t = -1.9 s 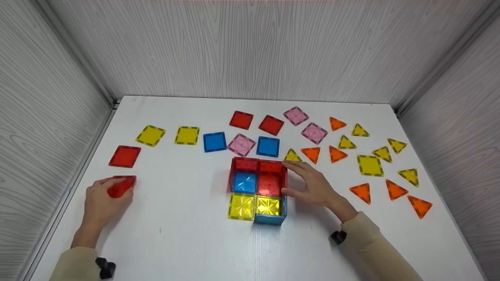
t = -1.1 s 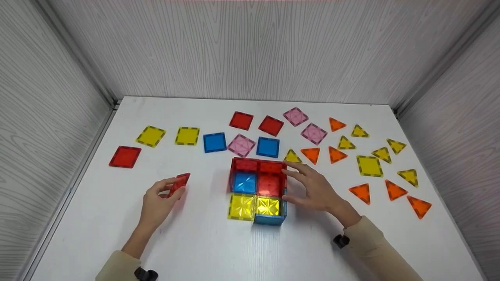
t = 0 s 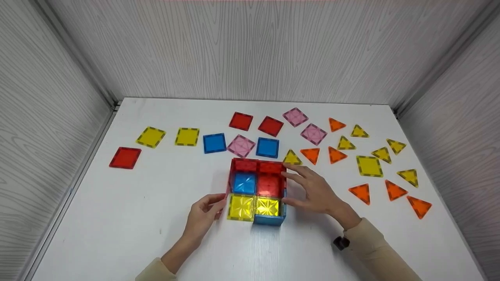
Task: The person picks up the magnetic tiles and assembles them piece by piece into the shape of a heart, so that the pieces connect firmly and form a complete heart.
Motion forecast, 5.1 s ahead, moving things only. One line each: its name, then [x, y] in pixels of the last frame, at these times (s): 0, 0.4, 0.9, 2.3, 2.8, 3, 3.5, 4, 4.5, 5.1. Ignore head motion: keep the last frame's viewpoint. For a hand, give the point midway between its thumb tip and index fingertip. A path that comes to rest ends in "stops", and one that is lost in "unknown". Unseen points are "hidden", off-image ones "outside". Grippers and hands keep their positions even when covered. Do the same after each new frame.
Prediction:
red square magnetic tile: [226, 200] [229, 204] [229, 205] [236, 174] [244, 167] stops
left hand: [224, 195] [227, 192] [229, 195] [226, 167] [234, 157] [234, 156] [216, 158] [157, 148] [129, 151] [130, 152]
right hand: [278, 183] [277, 183] [279, 172] [285, 200] [280, 211] [279, 211] [279, 198] stops

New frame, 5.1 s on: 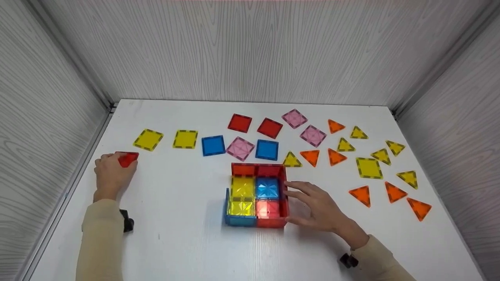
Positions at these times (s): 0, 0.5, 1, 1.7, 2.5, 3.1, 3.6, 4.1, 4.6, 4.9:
red square magnetic tile: [126, 159] [137, 160] [172, 159] [210, 166] [229, 178] stops
left hand: [127, 156] [140, 155] [172, 154] [208, 159] [227, 166] [227, 168] [195, 152] [161, 141] [151, 138] [153, 136]

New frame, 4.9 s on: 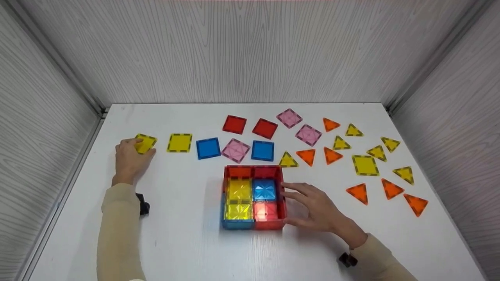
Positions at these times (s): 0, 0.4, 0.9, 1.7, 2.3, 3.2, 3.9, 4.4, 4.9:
yellow square magnetic tile: [143, 144] [144, 146] [154, 143] [207, 147] [234, 174] [238, 179] stops
left hand: [146, 141] [145, 144] [155, 142] [208, 148] [233, 176] [220, 161] [181, 140] [184, 140] [178, 145]

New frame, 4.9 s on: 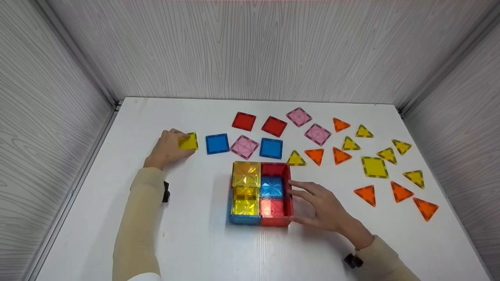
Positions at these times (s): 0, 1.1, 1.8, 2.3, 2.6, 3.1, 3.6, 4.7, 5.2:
yellow square magnetic tile: [187, 141] [190, 144] [228, 147] [257, 160] [270, 170] [276, 175] stops
left hand: [188, 139] [190, 142] [228, 147] [256, 160] [270, 170] [275, 175] [275, 176] [237, 145] [215, 141]

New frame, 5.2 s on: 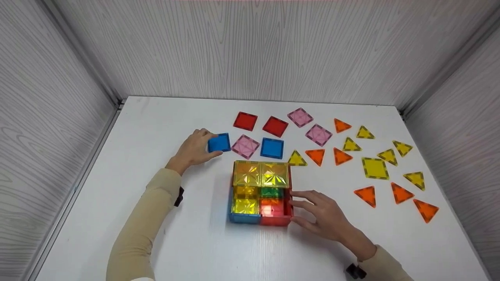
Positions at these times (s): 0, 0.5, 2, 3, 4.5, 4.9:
blue square magnetic tile: [219, 143] [219, 142] [216, 158] [244, 200] stops
left hand: [217, 141] [219, 140] [218, 158] [245, 199] [232, 153] [233, 144]

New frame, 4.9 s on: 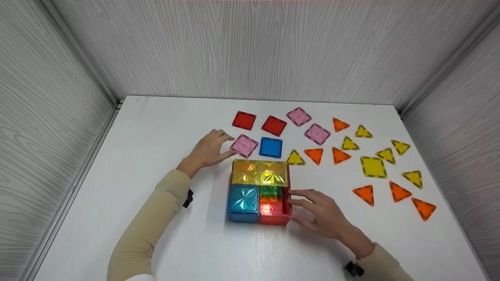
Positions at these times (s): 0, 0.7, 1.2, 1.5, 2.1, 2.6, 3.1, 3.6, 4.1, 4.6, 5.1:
pink square magnetic tile: [244, 145] [245, 146] [245, 144] [241, 143] [229, 146] [213, 141] [219, 146] [246, 171] [267, 192] [275, 201] [275, 199]
left hand: [232, 143] [243, 145] [246, 142] [241, 141] [226, 144] [212, 139] [218, 144] [245, 169] [265, 191] [273, 199] [268, 199]

